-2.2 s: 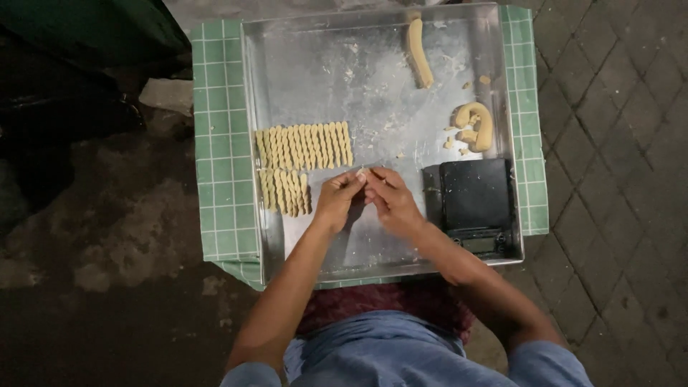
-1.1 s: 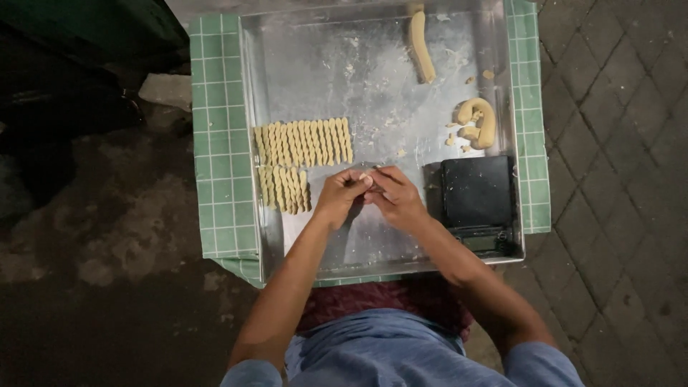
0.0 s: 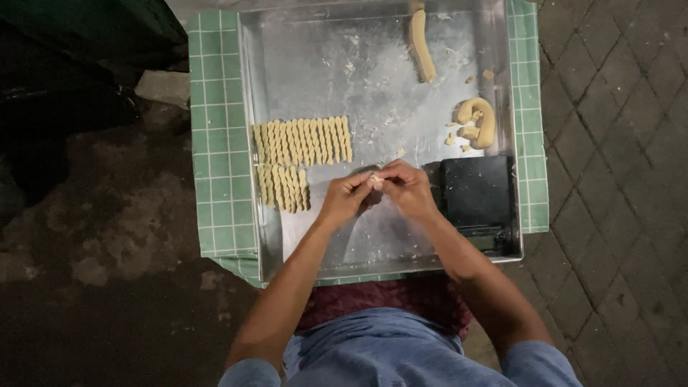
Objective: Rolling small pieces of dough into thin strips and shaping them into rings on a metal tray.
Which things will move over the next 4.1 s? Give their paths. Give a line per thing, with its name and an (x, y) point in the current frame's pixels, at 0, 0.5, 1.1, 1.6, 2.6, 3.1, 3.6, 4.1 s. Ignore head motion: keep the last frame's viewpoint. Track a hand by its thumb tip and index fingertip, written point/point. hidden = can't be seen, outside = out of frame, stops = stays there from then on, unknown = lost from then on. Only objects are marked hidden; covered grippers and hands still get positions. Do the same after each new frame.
small piece of pale dough: (376, 181) (371, 177) (375, 180) (377, 197) (378, 211) (383, 209) (381, 213) (375, 205)
left hand: (372, 183)/(375, 177) (371, 177)/(370, 188) (372, 187)/(380, 177) (374, 200)/(377, 194) (377, 208)/(378, 210) (383, 219)/(386, 218) (379, 212)/(378, 232) (375, 209)/(374, 225)
right hand: (373, 185)/(376, 175) (372, 187)/(370, 171) (377, 181)/(376, 174) (382, 199)/(381, 192) (381, 215)/(380, 207) (383, 208)/(383, 206) (379, 221)/(379, 203) (380, 213)/(379, 198)

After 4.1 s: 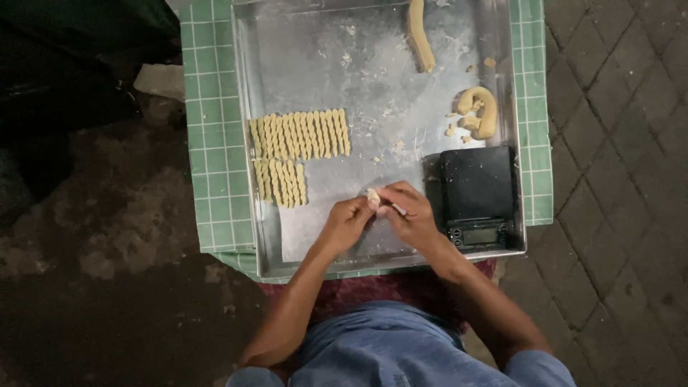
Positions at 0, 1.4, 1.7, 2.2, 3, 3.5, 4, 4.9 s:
left hand: (373, 202)/(372, 218) (373, 196)/(375, 195) (369, 193)/(374, 194) (372, 195)/(383, 207) (375, 194)/(380, 207) (368, 193)/(377, 198) (367, 192)/(370, 191) (362, 186)/(366, 184)

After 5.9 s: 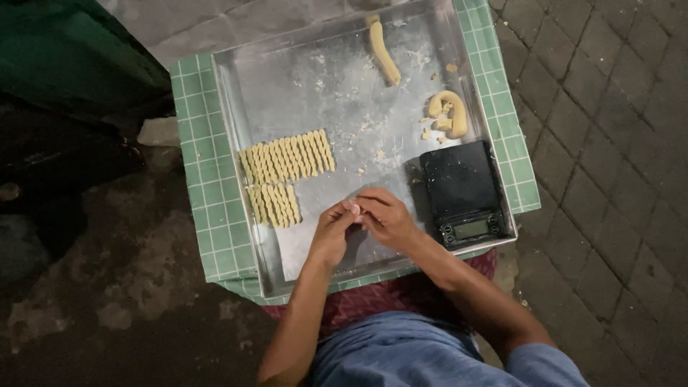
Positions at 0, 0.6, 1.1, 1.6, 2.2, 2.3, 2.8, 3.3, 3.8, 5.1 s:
left hand: (358, 207)/(356, 214) (357, 209)/(359, 213) (359, 206)/(362, 211) (355, 212)/(357, 207) (358, 209)/(360, 206) (357, 207)/(359, 203) (361, 217)/(368, 207) (374, 227)/(345, 196) (341, 244)/(345, 197) (352, 217)/(343, 171)
right hand: (356, 211)/(354, 200) (358, 215)/(358, 206) (359, 213)/(359, 209) (362, 212)/(358, 206) (359, 213)/(364, 206) (358, 213)/(363, 207) (356, 225)/(356, 210) (361, 216)/(357, 178) (342, 243)/(366, 170) (390, 235)/(367, 200)

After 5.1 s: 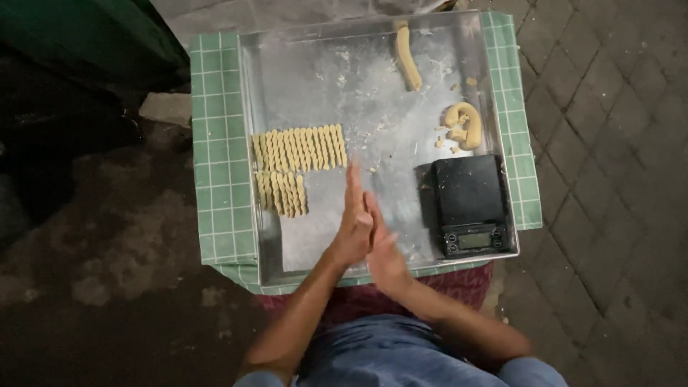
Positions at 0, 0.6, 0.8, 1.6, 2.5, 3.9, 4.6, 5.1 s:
left hand: (364, 209)/(357, 165) (375, 248)/(368, 174) (372, 215)/(357, 165) (387, 219)/(381, 201) (375, 225)/(375, 211) (339, 203)/(332, 189) stops
right hand: (396, 232)/(374, 197) (392, 210)/(383, 164) (403, 215)/(375, 192) (392, 210)/(388, 189) (383, 219)/(380, 207) (350, 181)/(358, 140) (382, 214)/(377, 196) (359, 189)/(368, 150)

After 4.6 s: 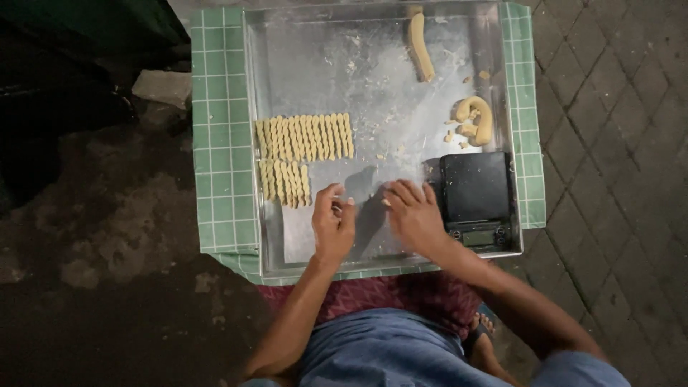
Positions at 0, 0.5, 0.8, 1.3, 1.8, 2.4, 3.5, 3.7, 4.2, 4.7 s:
small piece of pale dough: hidden hidden hidden hidden hidden hidden (364, 209) (365, 206) (369, 196) (372, 187)
left hand: (350, 200)/(342, 187) (349, 200)/(343, 185) (359, 202)/(351, 187) (362, 205)/(357, 193) (358, 203)/(353, 188) (352, 202)/(346, 187) stops
right hand: (387, 211)/(384, 193) (365, 184)/(376, 144) (362, 227)/(374, 185) (365, 225)/(373, 184) (366, 174)/(375, 133) (362, 171)/(377, 133) (380, 211)/(374, 163) (354, 220)/(358, 184) (357, 220)/(364, 181) (354, 221)/(357, 180)

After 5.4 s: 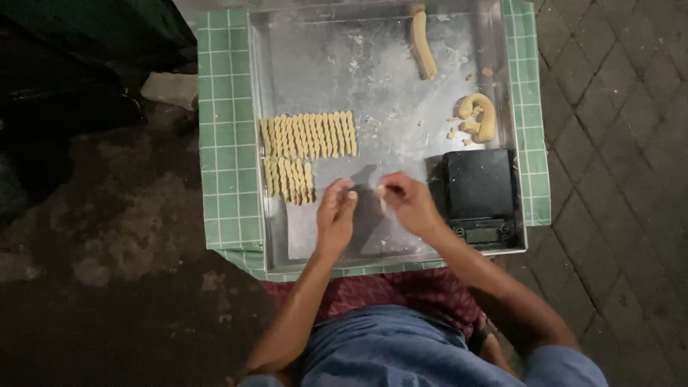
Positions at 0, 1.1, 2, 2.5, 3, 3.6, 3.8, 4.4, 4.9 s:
small piece of pale dough: (383, 198) hidden hidden hidden hidden (380, 183) (380, 183) (380, 185) hidden
left hand: (353, 194)/(350, 182) (358, 200)/(361, 188) (344, 195)/(351, 185) (344, 196)/(351, 182) (375, 209)/(378, 174) (374, 232)/(376, 187) (377, 211)/(376, 169) (394, 232)/(377, 189) (379, 220)/(376, 183)
right hand: (380, 195)/(379, 187) (365, 157)/(377, 134) (359, 150)/(376, 113) (363, 161)/(375, 122) (372, 217)/(383, 173) (375, 238)/(386, 188) (374, 214)/(388, 166) (369, 236)/(386, 188) (371, 228)/(386, 182)

